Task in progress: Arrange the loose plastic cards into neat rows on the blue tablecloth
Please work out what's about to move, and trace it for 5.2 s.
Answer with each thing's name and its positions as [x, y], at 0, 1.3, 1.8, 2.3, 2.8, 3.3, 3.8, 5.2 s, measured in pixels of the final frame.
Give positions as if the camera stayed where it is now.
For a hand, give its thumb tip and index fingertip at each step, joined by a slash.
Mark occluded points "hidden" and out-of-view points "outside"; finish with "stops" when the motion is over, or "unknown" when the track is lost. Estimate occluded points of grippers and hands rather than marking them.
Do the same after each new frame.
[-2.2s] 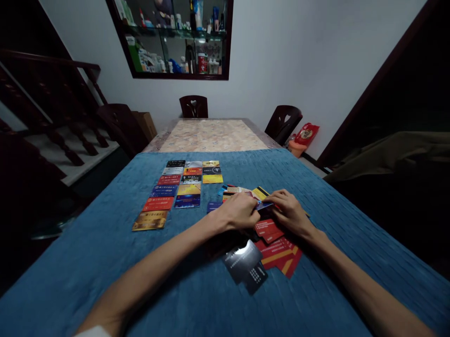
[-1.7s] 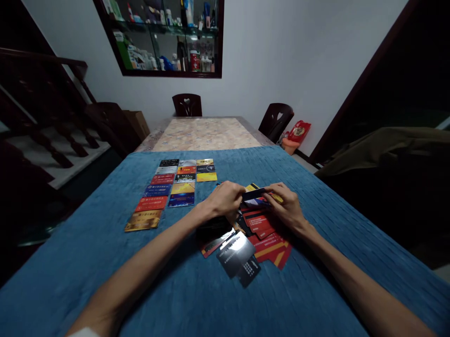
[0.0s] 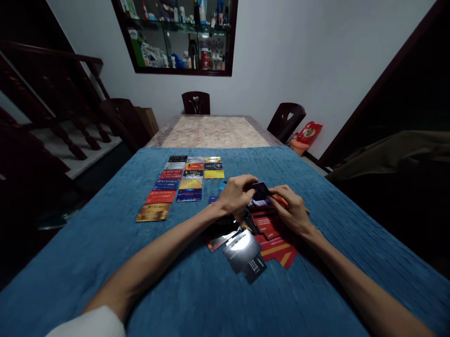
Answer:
blue plastic card: [260, 190] [257, 193] [237, 193] [199, 185] [164, 178] [150, 179] [150, 185] [152, 189]
left hand: [252, 190]/[260, 186] [242, 186]/[250, 185] [227, 187]/[234, 185] [196, 181]/[202, 172] [168, 183]/[175, 165] [158, 183]/[164, 170] [156, 189]/[162, 183] [157, 191]/[164, 189]
right hand: [269, 196]/[265, 195] [264, 198]/[264, 186] [250, 197]/[248, 186] [222, 189]/[217, 175] [188, 185]/[187, 169] [176, 185]/[176, 173] [174, 189]/[173, 181] [174, 191]/[176, 186]

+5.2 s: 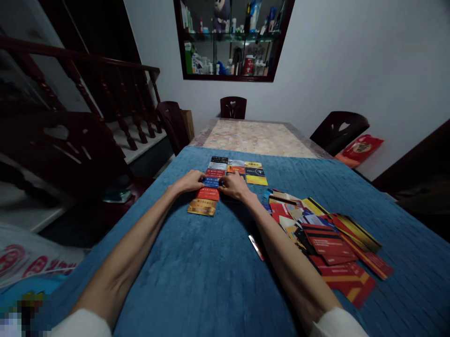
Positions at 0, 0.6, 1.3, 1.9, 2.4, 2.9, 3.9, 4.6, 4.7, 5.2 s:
dark red plastic card: hidden hidden hidden hidden hidden [327, 230] [322, 232] [318, 219] [315, 221] [312, 217]
left hand: [203, 185]/[207, 184] [203, 184]/[207, 185] [204, 177]/[206, 179] [218, 178]/[218, 181] [249, 199]/[250, 204] [317, 241]/[315, 236] [323, 248]/[311, 240] [300, 218]/[308, 218] [297, 217]/[308, 216] [294, 212]/[303, 212]
right hand: [219, 188]/[219, 183] [219, 187]/[220, 183] [217, 174]/[215, 174] [252, 162]/[248, 165] [308, 204]/[304, 207] [337, 239]/[328, 233] [330, 250]/[315, 232] [333, 227]/[323, 223] stops

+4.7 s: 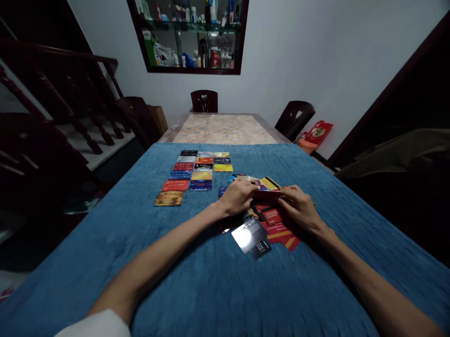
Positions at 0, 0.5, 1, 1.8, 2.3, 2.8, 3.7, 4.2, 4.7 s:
dark red plastic card: [266, 196] [264, 193] [268, 190] [229, 188] [202, 192] [206, 198] [207, 197] [201, 191] [188, 187]
left hand: [251, 195]/[260, 192] [249, 191]/[256, 190] [253, 189]/[258, 188] [219, 196]/[224, 194] [199, 197]/[202, 187] [194, 199]/[200, 196] [194, 205]/[202, 194] [190, 198]/[197, 183] [178, 194]/[183, 178]
right hand: [277, 197]/[271, 195] [276, 197]/[273, 197] [275, 196]/[270, 191] [239, 186]/[232, 183] [208, 190]/[201, 190] [211, 195]/[206, 194] [214, 198]/[207, 188] [214, 199]/[206, 182] [198, 194]/[195, 179]

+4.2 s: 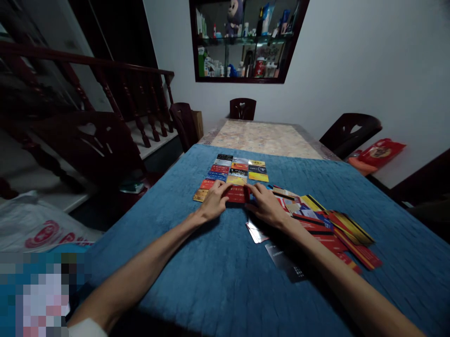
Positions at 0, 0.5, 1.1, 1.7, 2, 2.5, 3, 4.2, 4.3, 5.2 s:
dark red plastic card: [236, 194] [225, 187] [212, 175] [216, 161] [218, 163] [218, 167] stops
left hand: [226, 197]/[235, 185] [215, 191]/[222, 178] [202, 179]/[209, 166] [209, 163]/[215, 154] [212, 164]/[217, 159] [213, 168]/[217, 166] [213, 168]/[217, 168] [213, 163]/[215, 165] [212, 162]/[215, 164] [255, 199]/[259, 202]
right hand: [248, 204]/[243, 186] [234, 195]/[233, 181] [221, 184]/[221, 170] [225, 167]/[224, 157] [225, 168]/[224, 160] [226, 171]/[226, 168] [227, 170]/[225, 169] [241, 166]/[237, 166] [245, 166]/[242, 167] [274, 207]/[269, 207]

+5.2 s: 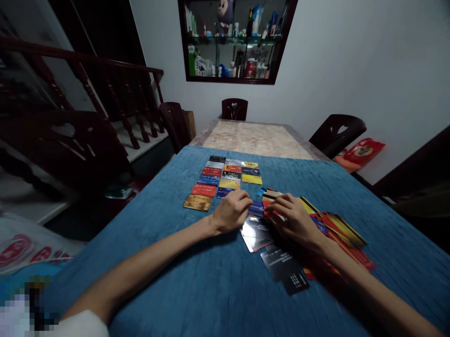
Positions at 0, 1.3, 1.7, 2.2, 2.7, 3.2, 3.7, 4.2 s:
glossy black plastic card: [257, 231] [257, 223] [255, 217] [252, 212] [252, 209] [254, 210] [257, 207] [251, 199]
left hand: [248, 205]/[253, 207] [252, 227]/[254, 224] [245, 214]/[252, 213] [239, 214]/[251, 203] [239, 209]/[246, 204] [240, 210]/[250, 199] [242, 212]/[252, 193] [237, 204]/[248, 187]
right hand: [268, 212]/[263, 212] [263, 229]/[257, 220] [269, 217]/[260, 213] [269, 215]/[257, 206] [265, 215]/[260, 205] [267, 213]/[263, 205] [266, 215]/[263, 198] [261, 207]/[257, 189]

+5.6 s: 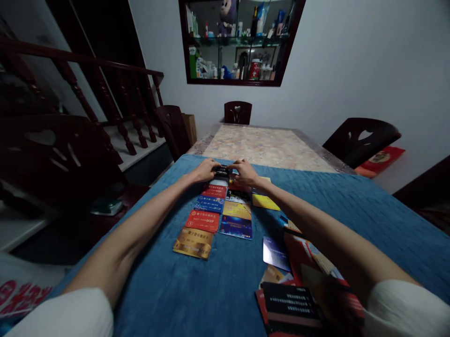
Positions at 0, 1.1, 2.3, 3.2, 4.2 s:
left hand: [214, 173]/[222, 168] [213, 173]/[220, 171] [292, 267]/[295, 252] outside/[344, 323] outside/[351, 330]
right hand: [231, 174]/[226, 169] [228, 175]/[225, 172] [325, 249]/[317, 234] [341, 291]/[329, 258] [381, 279]/[349, 251]

